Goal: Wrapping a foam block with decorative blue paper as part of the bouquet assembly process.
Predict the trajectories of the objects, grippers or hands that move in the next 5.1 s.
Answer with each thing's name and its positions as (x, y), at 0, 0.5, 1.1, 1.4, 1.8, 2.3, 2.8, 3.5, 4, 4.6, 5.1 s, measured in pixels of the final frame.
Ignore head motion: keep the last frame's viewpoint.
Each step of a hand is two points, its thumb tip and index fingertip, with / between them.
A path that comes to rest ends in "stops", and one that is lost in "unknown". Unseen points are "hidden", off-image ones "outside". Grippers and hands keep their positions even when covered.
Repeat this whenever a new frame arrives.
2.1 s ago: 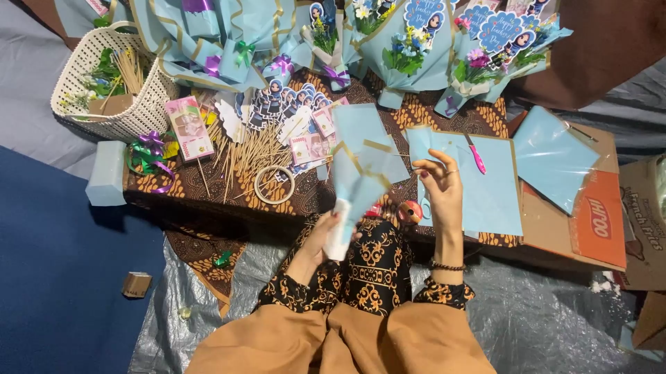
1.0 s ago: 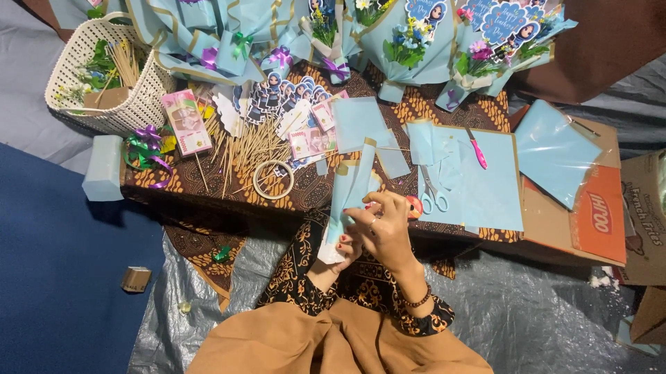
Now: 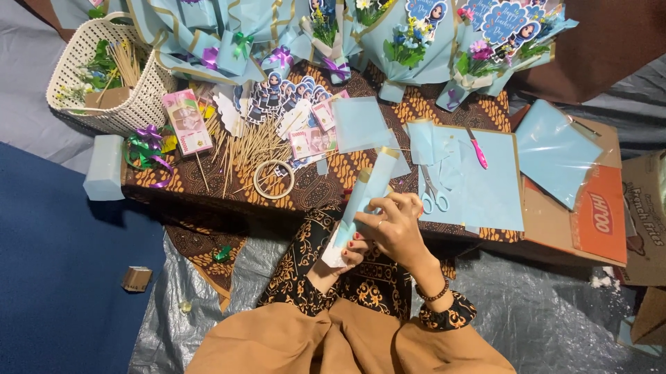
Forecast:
white foam block with gold-edged blue paper: (356, 211) (359, 216) (367, 213) (371, 215) (371, 214) (371, 188) (374, 187) (386, 172) (384, 172) (374, 177) (372, 180)
left hand: (334, 228)/(350, 231) (341, 221)/(357, 232) (351, 202)/(371, 222) (361, 207)/(368, 226) (359, 202)/(353, 165) (364, 202)/(351, 173) (361, 200)/(360, 181) (361, 190)/(360, 175) (366, 201)/(357, 186) (365, 211)/(336, 195) (370, 212)/(338, 190)
right hand: (360, 218)/(354, 216) (368, 220)/(362, 221) (380, 220)/(374, 224) (392, 216)/(353, 204) (390, 216)/(378, 189) (382, 188)/(382, 180) (372, 193)/(368, 186) (382, 217)/(379, 198) (375, 214)/(386, 194) (377, 211)/(386, 194) (377, 204)/(386, 197)

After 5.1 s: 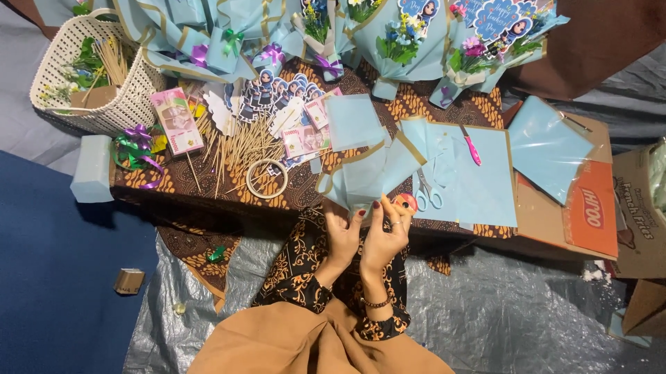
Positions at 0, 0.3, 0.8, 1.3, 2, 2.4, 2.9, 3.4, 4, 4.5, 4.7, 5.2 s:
white foam block with gold-edged blue paper: (368, 179) (362, 182) (361, 182) (365, 186) (375, 171) (372, 169) (332, 157) (314, 155) (321, 145) (327, 131) (313, 130) (307, 129)
red tape dispenser: (354, 197) (354, 197) (354, 197) (354, 197) (354, 197) (354, 197) (354, 197) (349, 193) (367, 171) (371, 153) (373, 141) (373, 133)
left hand: (367, 211)/(335, 189) (364, 210)/(354, 188) (368, 214)/(351, 189) (365, 214)/(348, 191) (373, 214)/(352, 182) (352, 189)/(337, 172) (333, 179)/(326, 169) (321, 179)/(308, 172) (326, 168)/(315, 163) (332, 149)/(324, 146) (319, 146)/(313, 145) (312, 142)/(304, 143)
right hand: (375, 203)/(383, 196) (372, 205)/(382, 197) (375, 206)/(382, 204) (379, 201)/(383, 197) (352, 204)/(383, 182) (369, 188)/(386, 174) (376, 185)/(381, 169) (345, 205)/(348, 177) (362, 173)/(374, 161) (374, 158)/(382, 151) (382, 158)/(388, 150) (342, 153)/(337, 140)

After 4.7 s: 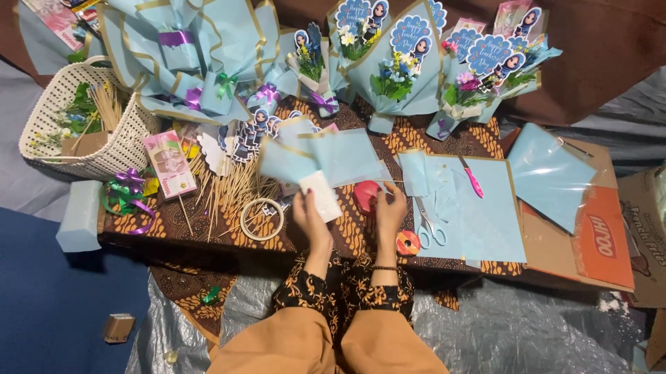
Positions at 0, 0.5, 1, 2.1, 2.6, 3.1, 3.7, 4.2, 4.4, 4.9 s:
white foam block with gold-edged blue paper: (306, 170) (299, 171) (302, 169) (293, 173) (300, 171) (334, 174) (328, 158) stops
translucent light blue paper sheet: (350, 157) (350, 157) (350, 157) (341, 153) (346, 165) (383, 183) (357, 199) (342, 195) (338, 194) (329, 193)
left hand: (313, 187)/(307, 184) (304, 185)/(296, 184) (309, 188)/(299, 185) (298, 189)/(290, 188) (306, 191)/(299, 186) (334, 194)/(324, 187) (349, 197)/(341, 191) (334, 196)/(334, 197) (334, 195)/(338, 198) (330, 192)/(332, 197)
right hand: (378, 193)/(383, 184) (337, 190)/(330, 176) (330, 182)/(336, 162) (332, 183)/(340, 168) (371, 170)/(370, 165) (411, 170)/(413, 177) (388, 180)/(388, 181) (357, 202)/(364, 194) (346, 202)/(348, 192) (343, 196)/(351, 178)

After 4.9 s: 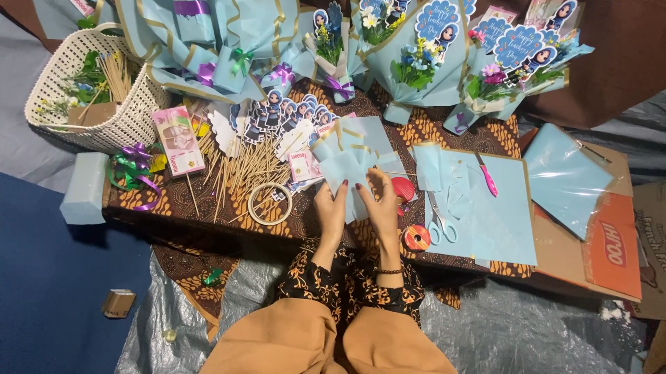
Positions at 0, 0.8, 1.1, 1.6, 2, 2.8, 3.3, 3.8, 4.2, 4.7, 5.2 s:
white foam block with gold-edged blue paper: (346, 152) (345, 156) (346, 157) (344, 165) (348, 166) (347, 161) (347, 161) (350, 160) (357, 160) stops
translucent light blue paper sheet: (351, 184) (347, 194) (350, 203) (379, 177) (379, 179) (376, 177) (376, 175) (384, 173) (408, 170) (415, 172) (395, 167)
left hand: (345, 182)/(347, 189) (349, 179)/(339, 176) (347, 180)/(334, 174) (340, 180)/(325, 175) (354, 197)/(331, 180) (371, 186)/(355, 173) (352, 181)/(338, 177) (365, 200)/(335, 177) (369, 200)/(339, 174) (362, 199)/(345, 186) (376, 194)/(345, 175)
right hand: (358, 188)/(368, 171) (354, 200)/(359, 200) (356, 207)/(359, 203) (381, 183)/(386, 179) (381, 184)/(386, 180) (374, 182)/(386, 175) (378, 179)/(383, 177) (389, 178)/(392, 174) (414, 176)/(417, 176) (420, 177)/(424, 179) (395, 178)/(397, 187)

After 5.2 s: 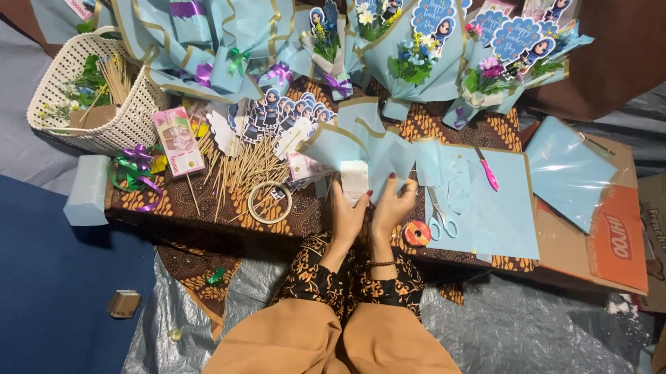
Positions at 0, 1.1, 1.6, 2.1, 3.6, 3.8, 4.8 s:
white foam block with gold-edged blue paper: (352, 156) (333, 149) (348, 150) (334, 152) (337, 158) (335, 159) (341, 154)
translucent light blue paper sheet: (391, 164) (364, 155) (382, 159) (371, 153) (373, 166) (371, 167) (374, 160)
left hand: (373, 192)/(343, 174) (354, 187)/(339, 166) (361, 190)/(343, 169) (360, 196)/(343, 178) (365, 199)/(342, 182) (367, 195)/(341, 177) (362, 186)/(330, 171)
right hand: (392, 175)/(394, 184) (359, 187)/(367, 180) (374, 185)/(375, 177) (354, 190)/(360, 182) (369, 202)/(367, 189) (369, 200)/(368, 183) (360, 187)/(363, 184)

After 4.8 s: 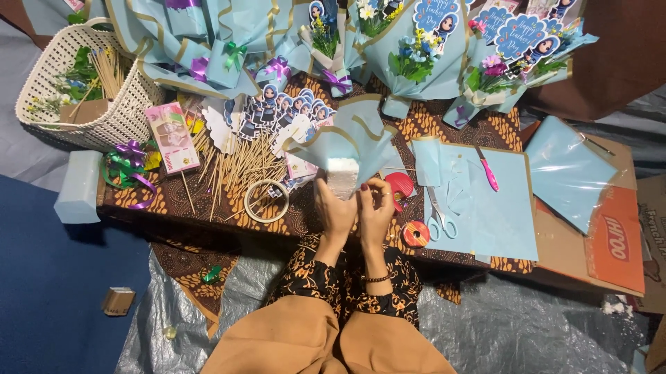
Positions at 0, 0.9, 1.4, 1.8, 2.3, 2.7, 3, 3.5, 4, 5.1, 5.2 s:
white foam block with gold-edged blue paper: (342, 152) (347, 151) (337, 148) (323, 147) (337, 148) (343, 152) (359, 152) (351, 149) (353, 152) (364, 152) (367, 153)
translucent light blue paper sheet: (376, 159) (388, 165) (405, 170) (377, 176) (378, 177) (403, 170) (398, 167) (385, 166) (389, 165) (413, 162) (414, 162)
left hand: (363, 184)/(330, 169) (369, 188)/(333, 173) (377, 182)/(330, 163) (364, 180)/(333, 165) (375, 192)/(345, 165) (361, 171)/(338, 166) (381, 181)/(353, 168) (370, 189)/(343, 168) (376, 202)/(341, 170) (370, 186)/(359, 164) (369, 189)/(364, 167)
right hand: (361, 187)/(364, 183) (366, 186)/(372, 183) (397, 179)/(417, 178) (386, 182)/(389, 172) (379, 186)/(390, 163) (394, 183)/(402, 178) (395, 181)/(404, 182) (370, 188)/(382, 180) (375, 186)/(380, 183) (405, 182)/(404, 179) (407, 183)/(405, 181)

